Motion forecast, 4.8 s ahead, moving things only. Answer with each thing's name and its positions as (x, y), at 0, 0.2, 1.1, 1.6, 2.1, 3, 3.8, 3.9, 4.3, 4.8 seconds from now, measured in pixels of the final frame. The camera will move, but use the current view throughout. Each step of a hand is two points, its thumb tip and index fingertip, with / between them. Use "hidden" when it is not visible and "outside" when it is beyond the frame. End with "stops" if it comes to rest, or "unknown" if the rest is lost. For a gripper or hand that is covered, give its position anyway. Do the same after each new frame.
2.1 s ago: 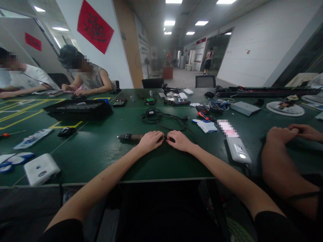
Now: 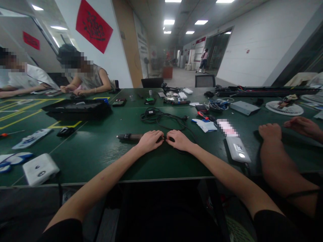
corded electric screwdriver: (140, 138) (141, 138) (141, 137) (141, 137) (141, 137) (122, 133) (81, 137) (81, 137) (95, 133) (143, 135)
left hand: (163, 140)/(163, 137) (163, 140)/(163, 138) (164, 140)/(163, 138) (164, 140)/(165, 138) (164, 140)/(164, 138) (145, 129)/(146, 128) (103, 126)/(97, 123) (105, 128)/(97, 126) (117, 129)/(115, 121) (158, 139)/(162, 132)
right hand: (167, 141)/(169, 140) (167, 141)/(169, 141) (167, 140)/(169, 140) (167, 140)/(168, 140) (167, 140)/(167, 140) (173, 133)/(171, 132) (172, 135)/(170, 135) (172, 135)/(170, 135) (172, 135)/(170, 135) (172, 135)/(172, 136)

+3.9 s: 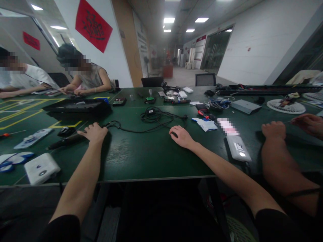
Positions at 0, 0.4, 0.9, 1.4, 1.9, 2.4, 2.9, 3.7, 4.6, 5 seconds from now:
corded electric screwdriver: (81, 137) (95, 133) (143, 134) (143, 134) (138, 138) stops
left hand: (104, 127)/(97, 126) (117, 129)/(115, 120) (158, 139)/(162, 131) (158, 138)/(162, 130) (159, 141)/(159, 134) (162, 139)/(162, 137) stops
right hand: (172, 134)/(170, 134) (172, 134)/(170, 134) (172, 134)/(172, 135) (170, 142)/(171, 141) (170, 141)/(169, 140) (167, 141)/(166, 141) (168, 139)/(168, 138) stops

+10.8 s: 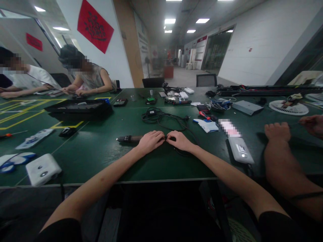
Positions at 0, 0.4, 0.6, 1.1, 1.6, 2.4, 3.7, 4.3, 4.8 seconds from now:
left hand: (164, 141)/(164, 138) (163, 141)/(165, 138) (163, 141)/(164, 138) (164, 142)/(165, 138) (164, 141)/(164, 138) (163, 141)/(165, 139) (164, 141)/(170, 137) stops

